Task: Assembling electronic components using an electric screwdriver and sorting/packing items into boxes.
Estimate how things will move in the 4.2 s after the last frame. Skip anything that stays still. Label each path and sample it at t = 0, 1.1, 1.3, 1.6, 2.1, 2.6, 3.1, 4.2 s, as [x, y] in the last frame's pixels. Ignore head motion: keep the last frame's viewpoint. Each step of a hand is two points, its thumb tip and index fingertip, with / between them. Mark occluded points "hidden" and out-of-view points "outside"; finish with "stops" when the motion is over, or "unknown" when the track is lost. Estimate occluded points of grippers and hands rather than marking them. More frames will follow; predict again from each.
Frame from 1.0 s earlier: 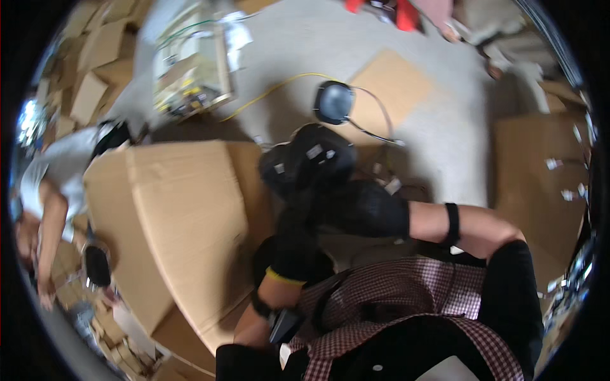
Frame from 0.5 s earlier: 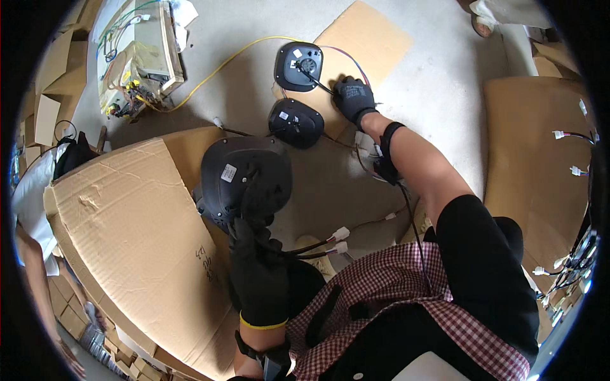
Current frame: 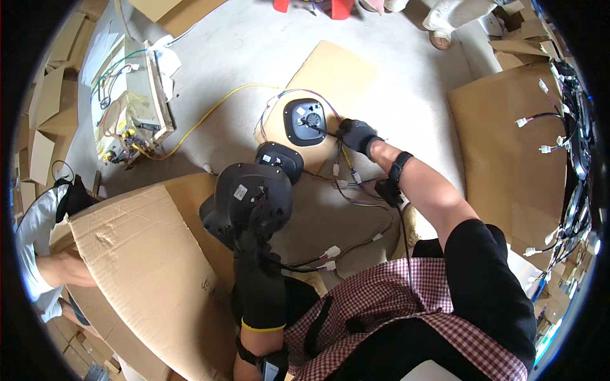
bunch of black lamp housings with cables: [248, 202] [250, 209] [243, 217] [239, 215] [226, 189] [239, 180] [224, 189] [217, 221]
black square lamp housing with cable: [305, 122] [316, 129] [314, 128] [319, 132] [314, 146] [331, 137] [354, 98] [289, 132]
black square lamp housing with cable: [280, 161] [280, 161] [280, 161] [280, 161] [280, 161] [280, 161] [280, 161] [252, 168]
left hand: [261, 244]/[262, 235] [242, 250]/[250, 243] [252, 258]/[252, 248] [255, 257]/[251, 242] [257, 213]/[259, 211] [250, 191]/[245, 177] [225, 199]/[221, 186] [212, 259]/[217, 241]
right hand: [328, 130]/[335, 124] [324, 132]/[327, 134] [324, 131]/[328, 132] [316, 152]/[329, 140] [317, 174]/[327, 167] [323, 148]/[319, 136] [340, 127]/[333, 122] [262, 166]/[274, 144]

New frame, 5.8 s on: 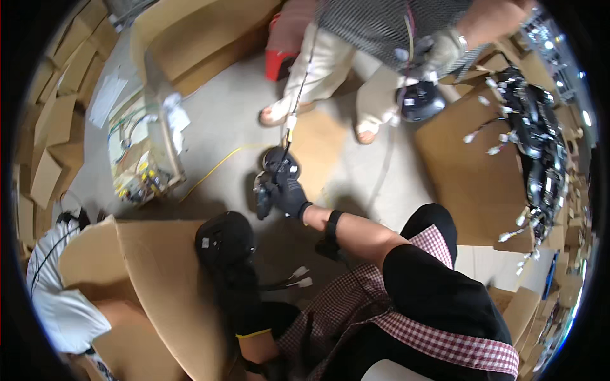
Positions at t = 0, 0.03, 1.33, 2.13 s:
bunch of black lamp housings with cables: [225, 242] [227, 238] outside hidden
left hand: [217, 271]/[225, 259] [217, 269]/[226, 258] [472, 379]/[477, 345] unknown

